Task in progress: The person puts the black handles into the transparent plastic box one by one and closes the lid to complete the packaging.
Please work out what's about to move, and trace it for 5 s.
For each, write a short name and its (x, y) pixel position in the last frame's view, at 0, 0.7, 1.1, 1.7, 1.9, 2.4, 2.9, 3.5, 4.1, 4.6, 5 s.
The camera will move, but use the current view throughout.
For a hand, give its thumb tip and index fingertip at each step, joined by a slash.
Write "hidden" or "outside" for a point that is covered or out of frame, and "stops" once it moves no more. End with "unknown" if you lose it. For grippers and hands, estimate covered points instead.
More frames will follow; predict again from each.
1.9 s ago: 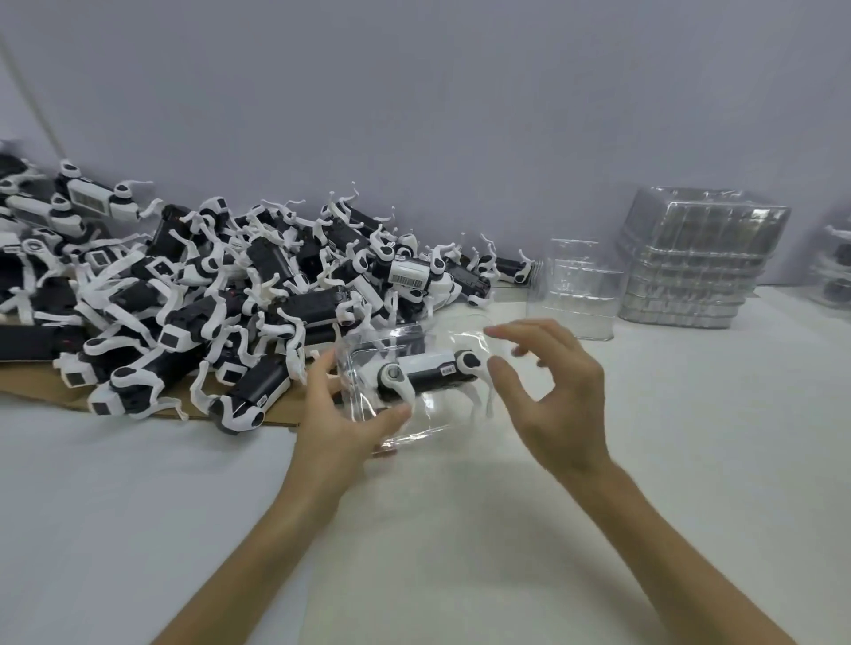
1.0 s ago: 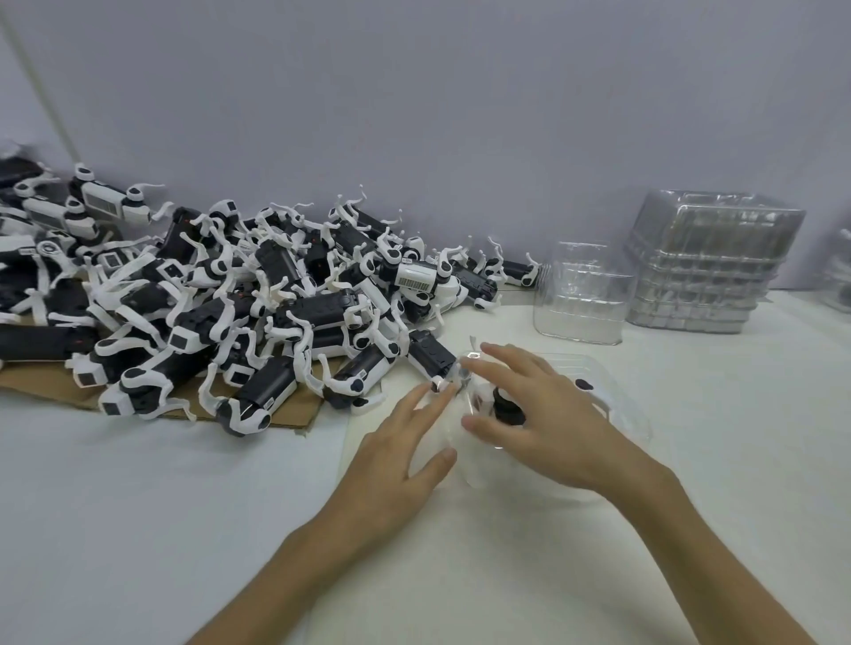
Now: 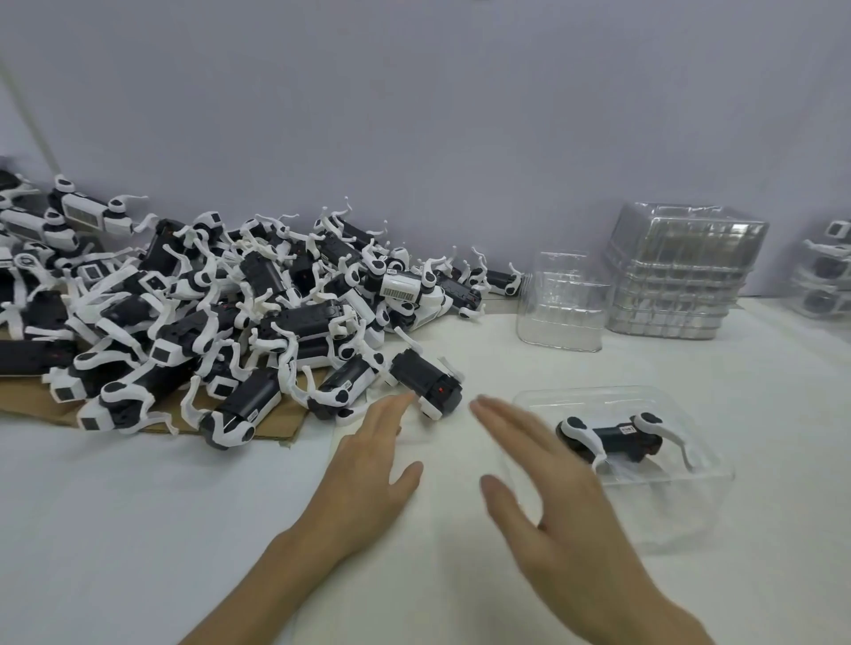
black and white robot dog toy: (424, 379) (424, 379) (424, 379) (424, 379) (424, 379) (424, 379) (424, 379) (424, 379) (424, 379) (438, 351) (405, 344)
clear plastic tray: hidden hidden (561, 285) (584, 224) (537, 286) (433, 421) (497, 410) (471, 422) (470, 481) (474, 492) (457, 450)
left hand: (419, 461)/(420, 391) (419, 461)/(419, 395) (417, 459)/(420, 403) (419, 450)/(424, 404) (401, 407)/(412, 379) (356, 390)/(363, 412) (414, 434)/(416, 448) (348, 371)/(404, 396) (396, 432)/(404, 395) (402, 428)/(419, 395) (385, 400)/(385, 386)
right hand: (475, 487)/(460, 406) (598, 390)/(580, 390) (548, 307)/(552, 276) (538, 237)/(544, 211) (480, 354)/(488, 317) (479, 396)/(463, 367) (461, 420)/(479, 391) (463, 443)/(419, 427) (450, 318)/(449, 339) (466, 349)/(462, 336) (498, 354)/(495, 308)

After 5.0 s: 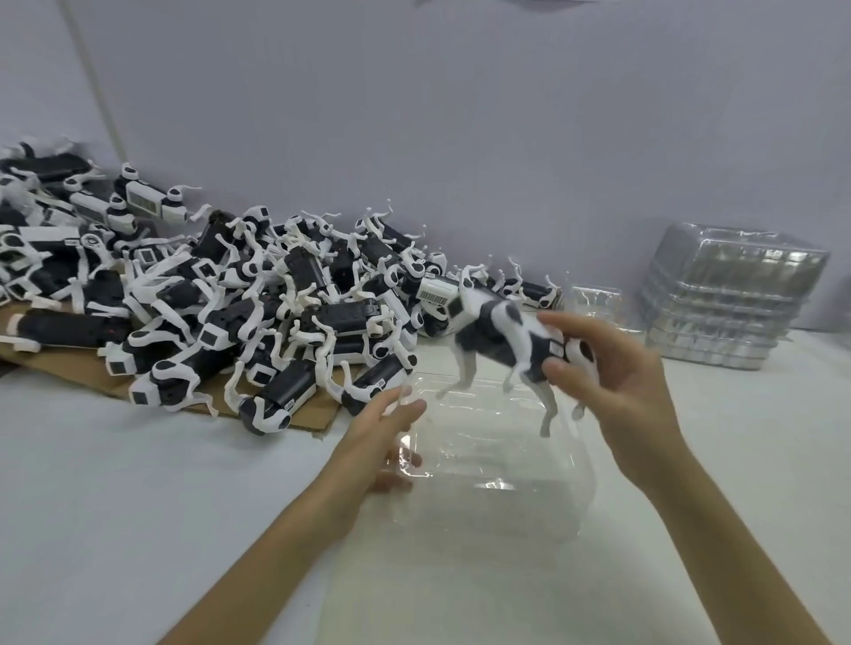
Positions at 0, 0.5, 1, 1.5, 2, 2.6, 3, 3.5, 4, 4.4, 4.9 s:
black and white robot dog toy: (512, 343) (483, 404) (484, 418) (475, 417) (463, 409) (472, 404) (464, 401) (452, 393) (446, 390) (453, 392) (437, 381)
clear plastic tray: (492, 459) (477, 457) (478, 451) (464, 444) (462, 420) (476, 414) (469, 411) (452, 403) (446, 398) (455, 400) (439, 395)
left hand: (424, 402)/(421, 388) (407, 390)/(410, 388) (411, 396)/(413, 383) (431, 405)/(408, 369) (417, 402)/(389, 351) (457, 438)/(410, 347) (452, 446)/(402, 343) (450, 429)/(381, 344) (443, 421)/(366, 347) (454, 433)/(380, 343) (439, 421)/(360, 342)
right hand: (544, 365)/(545, 319) (512, 419)/(497, 381) (509, 430)/(488, 398) (490, 426)/(480, 386) (517, 410)/(504, 380) (528, 397)/(541, 344) (517, 398)/(536, 347) (515, 419)/(491, 400) (469, 485)/(436, 428) (466, 492)/(430, 428) (459, 509)/(425, 446)

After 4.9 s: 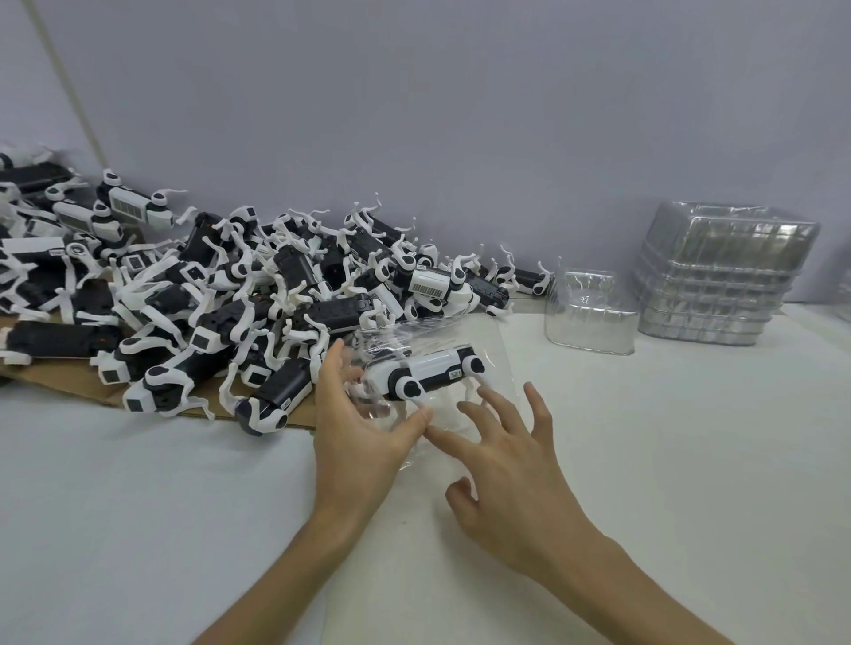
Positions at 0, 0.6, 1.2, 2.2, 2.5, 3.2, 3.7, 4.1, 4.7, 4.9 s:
black and white robot dog toy: (431, 372) (440, 372) (478, 402) (503, 411) (547, 410) (547, 410) hidden hidden hidden hidden
clear plastic tray: (433, 386) (440, 383) (481, 408) (516, 440) (552, 430) (552, 430) hidden hidden hidden hidden
clear plastic tray: (590, 314) (590, 314) (590, 314) (590, 314) (590, 314) (590, 314) (580, 309) (565, 307) (435, 346) (457, 350)
left hand: (434, 412)/(352, 337) (442, 410)/(359, 337) (408, 385)/(393, 354) (429, 411)/(434, 380) (388, 401)/(395, 378) (374, 402)/(383, 385) (385, 414)/(397, 401) (401, 416)/(416, 411) (390, 366)/(416, 364) (428, 387)/(440, 374)
right hand: (459, 498)/(422, 438) (472, 448)/(443, 429) (526, 387)/(522, 373) (467, 410)/(440, 369) (373, 427)/(355, 371) (638, 388)/(630, 366) (596, 331)/(592, 299) (562, 327)/(575, 304) (467, 423)/(476, 389) (464, 439)/(464, 392)

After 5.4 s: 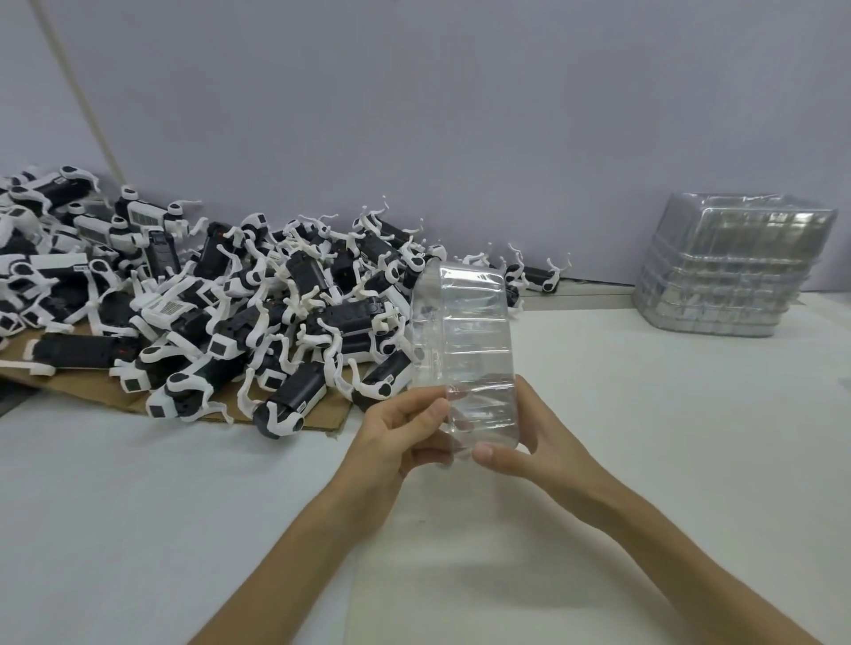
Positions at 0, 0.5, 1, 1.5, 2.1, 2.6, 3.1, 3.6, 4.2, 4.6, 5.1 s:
clear plastic tray: (465, 359) (470, 363) (457, 367) (479, 370) (492, 366) (464, 377) (459, 378) (463, 357) (466, 319) (468, 361) (467, 384)
left hand: (448, 405)/(465, 394) (450, 406)/(472, 401) (458, 431)/(474, 417) (473, 429)/(478, 440) (484, 432)/(509, 440) (481, 440)/(505, 439) (479, 439)/(502, 439) (479, 417)/(493, 422) (483, 414)/(499, 412) (483, 418)/(494, 423) (484, 424)/(493, 436)
right hand: (469, 449)/(468, 384) (469, 439)/(467, 385) (451, 455)/(478, 388) (481, 433)/(513, 330) (484, 442)/(504, 335) (477, 458)/(498, 339) (474, 444)/(499, 339) (496, 437)/(495, 337) (516, 410)/(513, 332) (515, 398)/(519, 331) (518, 399)/(523, 333)

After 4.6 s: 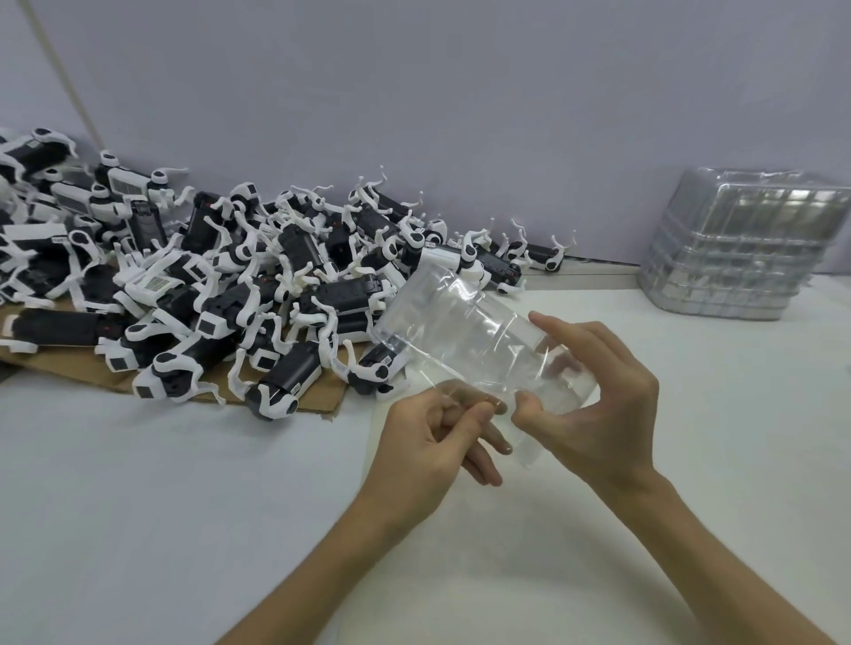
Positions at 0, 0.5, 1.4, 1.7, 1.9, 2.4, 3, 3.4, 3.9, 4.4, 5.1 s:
clear plastic tray: (479, 356) (477, 367) (491, 382) (516, 380) (518, 378) (516, 376) (481, 378) (382, 341) (468, 386) (467, 384) (438, 394)
clear plastic tray: hidden hidden hidden hidden hidden hidden hidden (671, 347) (593, 343) (599, 305) (599, 305)
left hand: (485, 406)/(497, 411) (486, 411)/(495, 424) (496, 445)/(514, 453) (491, 431)/(511, 440) (490, 428)/(513, 438) (477, 409)/(493, 423) (471, 401)/(491, 407) (363, 343)/(382, 355) (412, 368)/(431, 379) (393, 354)/(413, 369) (369, 349)/(398, 373)
right hand: (519, 386)/(525, 315) (523, 388)/(530, 317) (502, 394)/(531, 321) (536, 356)/(552, 304) (542, 342)/(561, 300) (564, 321)/(571, 291) (497, 374)/(499, 369) (671, 290)/(679, 314) (608, 313)/(610, 285) (517, 359)/(510, 328) (450, 437)/(447, 400)

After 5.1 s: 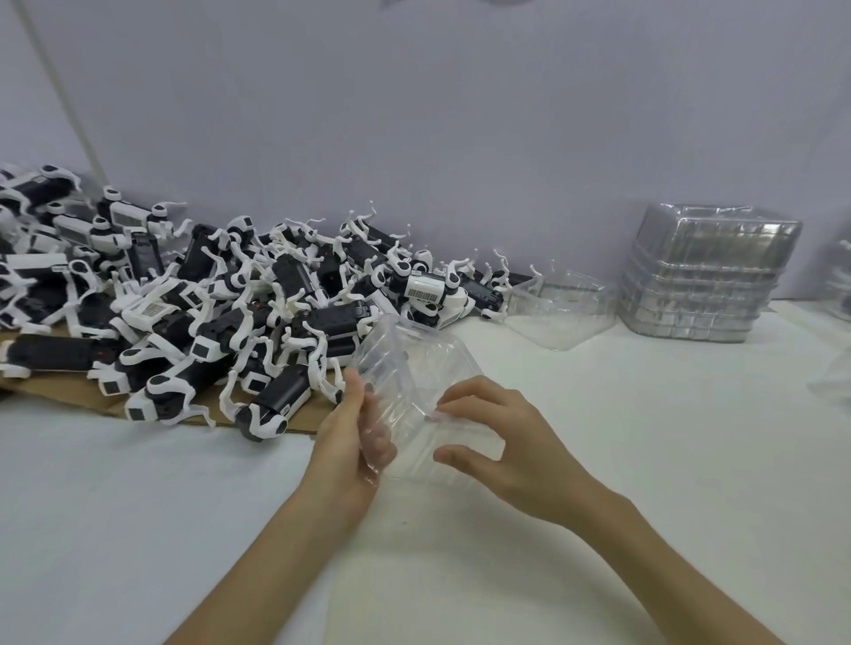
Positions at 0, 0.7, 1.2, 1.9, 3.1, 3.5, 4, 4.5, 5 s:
clear plastic tray: (415, 399) (427, 425) (429, 430) (430, 430) (526, 489) (526, 489) (526, 489) (485, 472) (474, 467)
clear plastic tray: hidden (607, 320) (603, 236) (572, 293) stops
black and white robot dog toy: (368, 382) (368, 382) (368, 382) (368, 382) (394, 372) (476, 350) (545, 308) (489, 370) (478, 419)
left hand: (357, 368)/(385, 392) (351, 386)/(380, 414) (370, 401)/(387, 404) (374, 403)/(394, 405) (369, 384)/(369, 388) (451, 427)/(436, 416) (440, 421)/(429, 384) (397, 408)/(407, 384) (391, 402)/(401, 380)
right hand: (432, 450)/(430, 415) (631, 311)/(615, 306) (583, 242)/(592, 215) (482, 380)/(498, 353) (544, 354)/(531, 353) (480, 387)/(469, 371) (537, 346)/(539, 320) (513, 392)/(500, 345) (495, 428)/(473, 393)

